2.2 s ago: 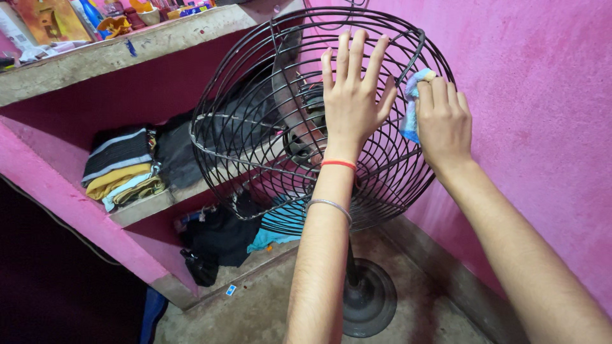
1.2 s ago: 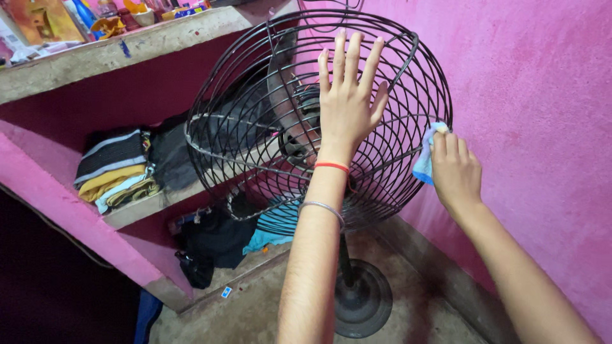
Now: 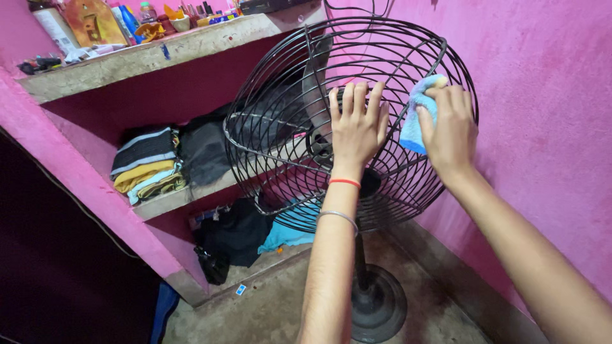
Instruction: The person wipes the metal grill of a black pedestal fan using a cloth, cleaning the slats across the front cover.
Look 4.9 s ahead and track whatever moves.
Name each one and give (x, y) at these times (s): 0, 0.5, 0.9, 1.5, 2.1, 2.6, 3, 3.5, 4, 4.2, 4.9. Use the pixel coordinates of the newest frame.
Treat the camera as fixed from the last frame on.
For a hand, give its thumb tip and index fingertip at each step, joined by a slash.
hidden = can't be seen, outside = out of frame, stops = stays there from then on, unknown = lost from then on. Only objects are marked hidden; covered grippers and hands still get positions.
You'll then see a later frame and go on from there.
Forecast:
blue and lilac cleaning cloth: (421, 112) (421, 112) (422, 115) (428, 123) (442, 158) (408, 132) (408, 134) (406, 136) (411, 141) (414, 147) (422, 164)
left hand: (387, 105)/(379, 81) (383, 102)/(372, 82) (383, 101)/(371, 79) (382, 101)/(370, 80) (382, 101)/(370, 81) (382, 100)/(369, 80) (382, 101)/(370, 81) (382, 101)/(369, 81) (382, 100)/(370, 80) (382, 102)/(370, 80) (357, 124)/(342, 97)
right hand: (423, 109)/(432, 95) (422, 111)/(427, 105) (423, 112)/(427, 101) (430, 118)/(435, 108) (443, 152)/(452, 144) (407, 131)/(415, 117) (406, 131)/(411, 121) (408, 131)/(411, 122) (415, 135)/(418, 129) (418, 142)/(423, 136) (433, 163)/(433, 152)

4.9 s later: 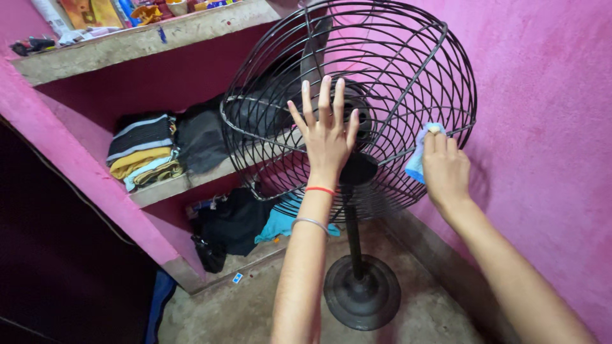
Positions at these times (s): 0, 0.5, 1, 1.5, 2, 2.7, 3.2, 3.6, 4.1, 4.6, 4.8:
blue and lilac cleaning cloth: (422, 151) (396, 126) (394, 126) (401, 132) (412, 151) (404, 128) (407, 135) (403, 140) (401, 149) (405, 125) (406, 127)
left hand: (356, 109)/(341, 80) (354, 111)/(337, 81) (355, 84)/(338, 77) (354, 82)/(339, 80) (356, 86)/(338, 76) (360, 91)/(339, 73) (358, 92)/(340, 74) stops
right hand: (433, 150)/(433, 139) (399, 130)/(406, 113) (397, 123)/(403, 116) (405, 125)/(411, 120) (415, 145)/(422, 136) (391, 144)/(381, 130) (400, 154)/(390, 141) (398, 159)/(386, 144) (392, 168)/(380, 152) (399, 151)/(385, 139) (396, 150)/(383, 138)

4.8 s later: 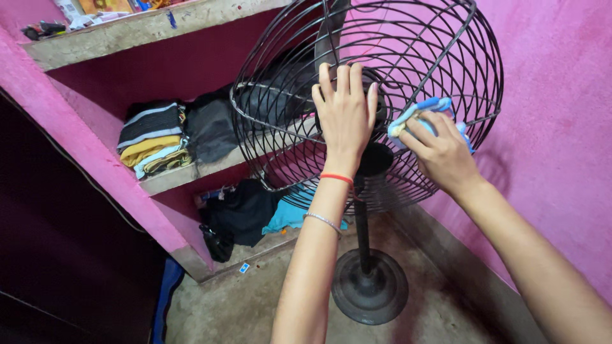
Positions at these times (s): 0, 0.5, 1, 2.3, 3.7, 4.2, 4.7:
blue and lilac cleaning cloth: (427, 120) (425, 139) (430, 103) (452, 80) (444, 78) (460, 109) (475, 60)
left hand: (374, 85)/(356, 66) (381, 86)/(354, 64) (380, 86)/(354, 67) (409, 63)/(398, 58) (402, 63)/(391, 58) (404, 61)/(393, 55) (406, 66)/(395, 54)
right hand: (415, 144)/(401, 132) (420, 160)/(407, 142) (422, 131)/(406, 119) (448, 114)/(430, 95) (453, 91)/(438, 73) (469, 125)/(452, 101) (486, 83)/(473, 56)

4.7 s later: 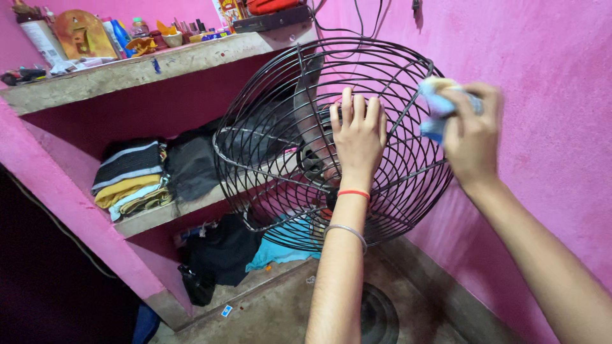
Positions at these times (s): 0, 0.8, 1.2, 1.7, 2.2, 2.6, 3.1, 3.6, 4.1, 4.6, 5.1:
blue and lilac cleaning cloth: (442, 107) (437, 124) (448, 166) (448, 105) (441, 112) (453, 147) (427, 93) (441, 105) (453, 140) (452, 129) (434, 117)
right hand: (453, 126)/(440, 104) (436, 141)/(428, 123) (449, 175)/(442, 160) (456, 115)/(462, 86) (433, 129)/(450, 107) (445, 157)/(465, 136) (426, 92)/(445, 63) (444, 105)/(459, 82) (458, 140)/(470, 123) (461, 130)/(468, 107) (430, 130)/(427, 101)

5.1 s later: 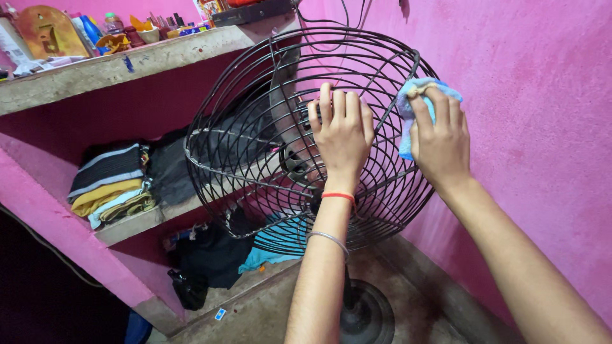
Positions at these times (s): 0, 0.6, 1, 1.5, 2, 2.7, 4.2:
blue and lilac cleaning cloth: (421, 110) (432, 121) (435, 133) (440, 162) (429, 132) (406, 127) (380, 192)
left hand: (364, 102)/(353, 101) (364, 101)/(353, 101) (365, 102)/(353, 102) (372, 108)/(354, 100) (372, 115)/(349, 90) (367, 125)/(350, 98) (346, 192)/(353, 154)
right hand: (417, 124)/(413, 93) (431, 135)/(424, 107) (437, 145)/(432, 118) (449, 177)/(441, 151) (439, 141)/(433, 119) (395, 145)/(386, 130) (383, 207)/(380, 185)

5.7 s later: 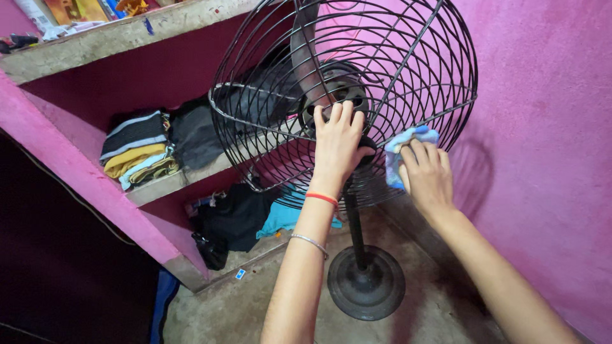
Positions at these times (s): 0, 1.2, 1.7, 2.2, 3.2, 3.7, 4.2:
blue and lilac cleaning cloth: (406, 153) (411, 168) (407, 152) (400, 167) (405, 156) (390, 179) (392, 179)
left hand: (371, 153)/(359, 119) (375, 140)/(359, 119) stops
right hand: (401, 166)/(403, 149) (412, 169)/(414, 152) (406, 166)/(402, 144) (398, 168)/(399, 153) (408, 152)/(404, 140) (391, 172)/(394, 159) (396, 167)/(396, 163)

